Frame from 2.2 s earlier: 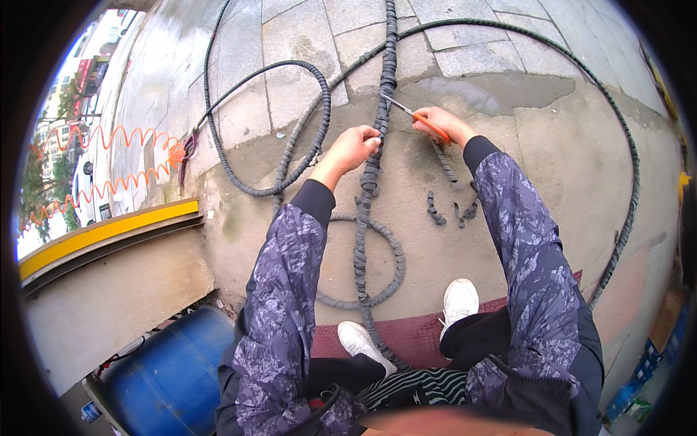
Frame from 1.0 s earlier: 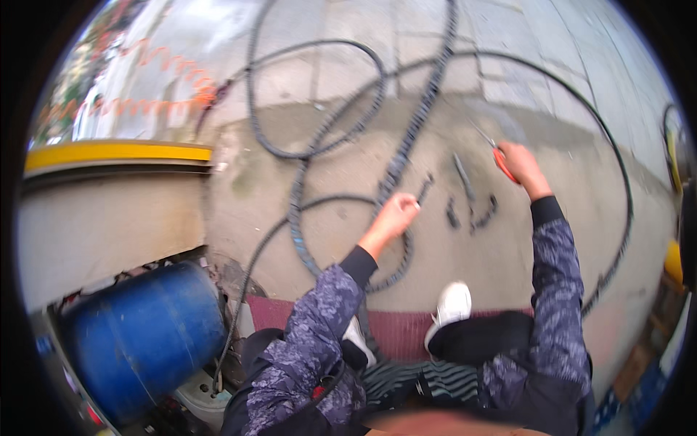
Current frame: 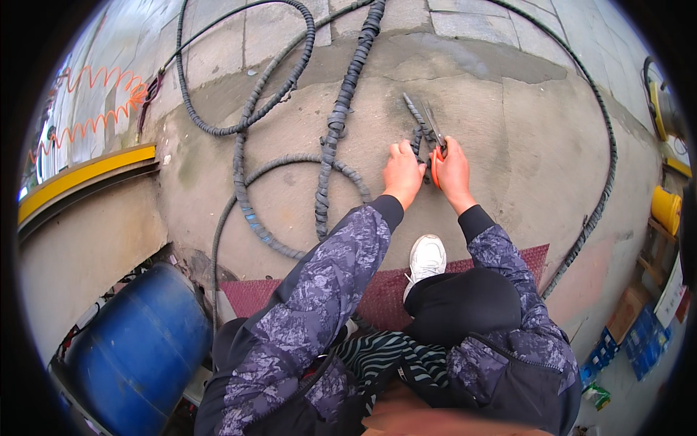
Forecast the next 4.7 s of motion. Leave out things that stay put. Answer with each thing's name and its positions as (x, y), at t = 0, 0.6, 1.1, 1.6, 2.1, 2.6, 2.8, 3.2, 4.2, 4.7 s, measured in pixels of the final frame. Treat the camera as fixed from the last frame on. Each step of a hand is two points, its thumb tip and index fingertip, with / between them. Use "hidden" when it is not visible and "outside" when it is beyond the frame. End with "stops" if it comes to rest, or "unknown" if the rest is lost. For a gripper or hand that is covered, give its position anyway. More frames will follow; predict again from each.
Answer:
orange-handled scissors: (438, 146) (453, 121) (420, 121) (438, 132) (418, 148) (413, 157) (404, 164) (404, 165) (408, 156) (290, 225)
bunch of dark rubber wrap scraps: (417, 146) (398, 126) (406, 120) (395, 132) (385, 169) (384, 176) (379, 182) (318, 166) (254, 160) (169, 277)
left hand: (424, 168)/(406, 144) (404, 139)/(385, 120) (420, 128)/(407, 125) (410, 142)/(404, 147) (405, 180)/(398, 178) (406, 188)/(403, 179) (398, 197)/(393, 187) (345, 174)/(344, 168) (283, 164)/(278, 153) (202, 261)/(204, 257)
right hand: (434, 151)/(446, 140) (449, 124)/(458, 111) (419, 129)/(424, 115) (425, 143)/(433, 125) (419, 157)/(422, 141) (400, 171)/(407, 153) (393, 181)/(396, 165) (394, 177)/(396, 169) (414, 165)/(408, 146) (328, 251)/(298, 217)

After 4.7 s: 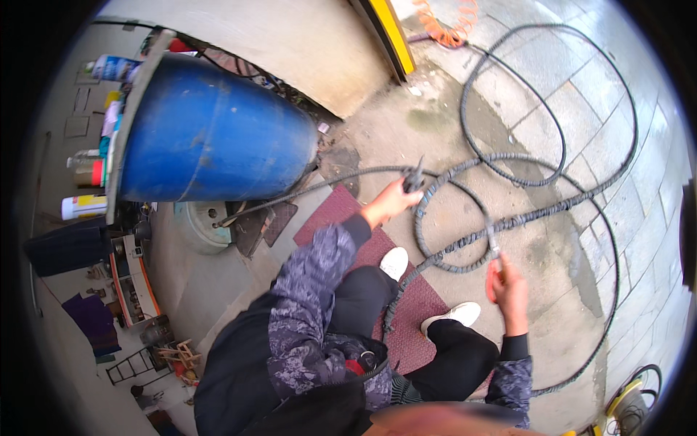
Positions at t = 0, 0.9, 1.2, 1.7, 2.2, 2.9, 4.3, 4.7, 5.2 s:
orange-handled scissors: (494, 251) (60, 223) (64, 154) (84, 92) (85, 103) (86, 82) (107, 85) (97, 110) hidden
bunch of dark rubber wrap scraps: (413, 180) (229, 330) (234, 351) (215, 344) (194, 320) (180, 311) (183, 322) (190, 329) (187, 355)
left hand: (422, 194)/(421, 192) (236, 327)/(240, 333) (239, 345)/(243, 353) (221, 339)/(225, 347) (199, 311)/(201, 317) (184, 304)/(187, 309) (185, 314)/(188, 319) (191, 324)/(194, 327) (184, 350)/(189, 350)
right hand: (495, 276)/(503, 254) (125, 193)/(125, 166) (126, 118)/(135, 97) (148, 71)/(153, 52) (146, 97)/(156, 78) (139, 81)/(152, 67) (171, 40)/(176, 30) (156, 215)/(156, 212) (132, 273)/(133, 270)

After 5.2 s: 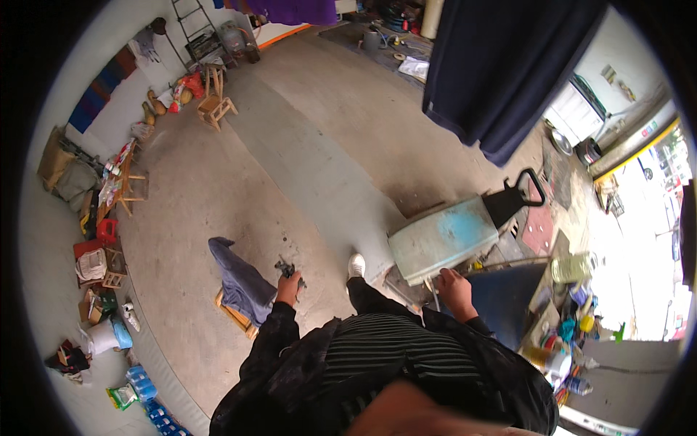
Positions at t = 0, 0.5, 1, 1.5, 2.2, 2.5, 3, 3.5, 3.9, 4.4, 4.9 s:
bunch of dark rubber wrap scraps: (288, 270) (285, 198) (287, 146) (389, 79) (501, 83) (540, 93) (556, 95) (574, 109) (584, 119) (598, 130) (612, 149)
left hand: (298, 272)/(298, 274) (266, 258)/(266, 264) (295, 150)/(291, 155) (395, 82)/(392, 85) (506, 87)/(503, 89) (543, 96)/(541, 98) (559, 98)/(557, 99) (577, 112)/(575, 113) (586, 121)/(585, 122) (600, 133)/(598, 134) (613, 151)/(612, 152)
right hand: (441, 277)/(442, 274) (331, 128)/(329, 123) (396, 65)/(397, 59) (471, 75)/(474, 73) (527, 89)/(529, 89) (545, 94)/(547, 95) (570, 106)/(571, 107) (587, 116)/(588, 117) (603, 134)/(604, 134) (613, 145)/(614, 145) (621, 154)/(621, 154)

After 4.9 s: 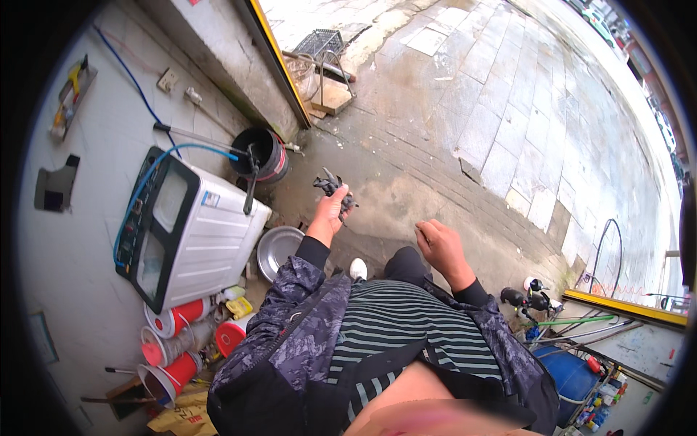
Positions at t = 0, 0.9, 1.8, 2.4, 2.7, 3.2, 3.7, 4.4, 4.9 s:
bunch of dark rubber wrap scraps: (334, 190) (332, 81) hidden hidden hidden hidden hidden hidden hidden
left hand: (345, 187)/(346, 193) (337, 76)/(339, 80) (341, 65)/(350, 74) (496, 125)/(501, 148) (518, 203)/(514, 222) (534, 290)/(531, 304) (521, 335)/(517, 358) (470, 376)/(470, 388) (426, 407)/(423, 407)
right hand: (420, 234)/(420, 230) (415, 88)/(416, 86) (390, 64)/(392, 62) (459, 92)/(478, 91) (496, 165)/(520, 172) (519, 312)/(525, 296) (512, 363)/(522, 347) (468, 425)/(480, 410) outside/(480, 435)

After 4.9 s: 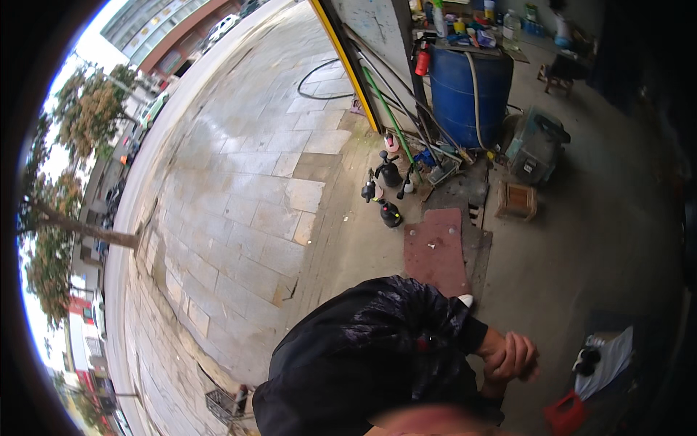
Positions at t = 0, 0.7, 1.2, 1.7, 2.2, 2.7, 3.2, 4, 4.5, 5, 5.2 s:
left hand: (493, 362)/(497, 360) (627, 255)/(630, 262) (665, 247)/(665, 251) (663, 257)/(666, 254) (661, 224)/(663, 220) (679, 194)/(680, 198) (667, 158)/(669, 161) (643, 94)/(643, 96) (626, 83)/(625, 81) (586, 65)/(584, 67) (578, 64)/(576, 65)
right hand: (506, 349)/(513, 332) (620, 264)/(628, 241) (649, 242)/(638, 232) (666, 231)/(658, 219) (674, 223)/(666, 212) (673, 185)/(672, 179) (665, 154)/(665, 152) (640, 102)/(633, 97) (619, 81)/(615, 79) (600, 63)/(600, 64) (594, 71)/(594, 72)

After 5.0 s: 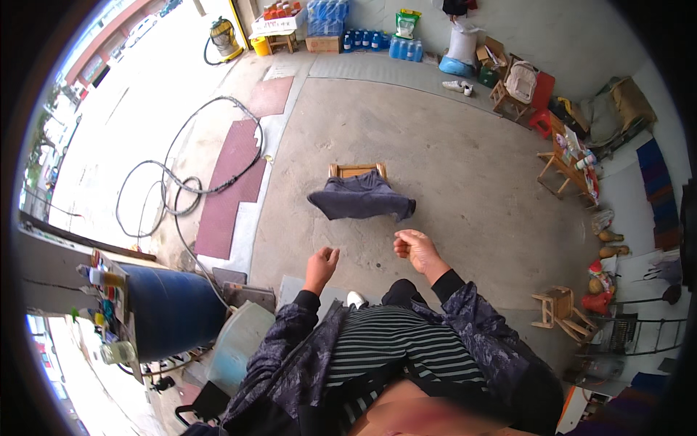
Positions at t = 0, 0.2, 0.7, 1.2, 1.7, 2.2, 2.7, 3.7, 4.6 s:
dark gray-purple towel: (362, 201) (362, 201) (359, 187) (360, 176) (377, 157) (370, 141) (356, 112) (363, 136) (347, 75)
left hand: (339, 251)/(332, 254) (323, 241)/(315, 247) (328, 217)/(321, 230) (341, 196)/(333, 206) (344, 150)/(361, 160) (348, 124)/(360, 131) (343, 98)/(351, 105) (352, 138)/(359, 157) (311, 62)/(316, 62)
right hand: (402, 233)/(398, 236) (412, 212)/(411, 215) (392, 199)/(396, 204) (390, 193)/(392, 195) (351, 140)/(352, 142) (379, 138)/(374, 142) (358, 138)/(357, 147) (362, 146)/(366, 142) (385, 102)/(389, 96)

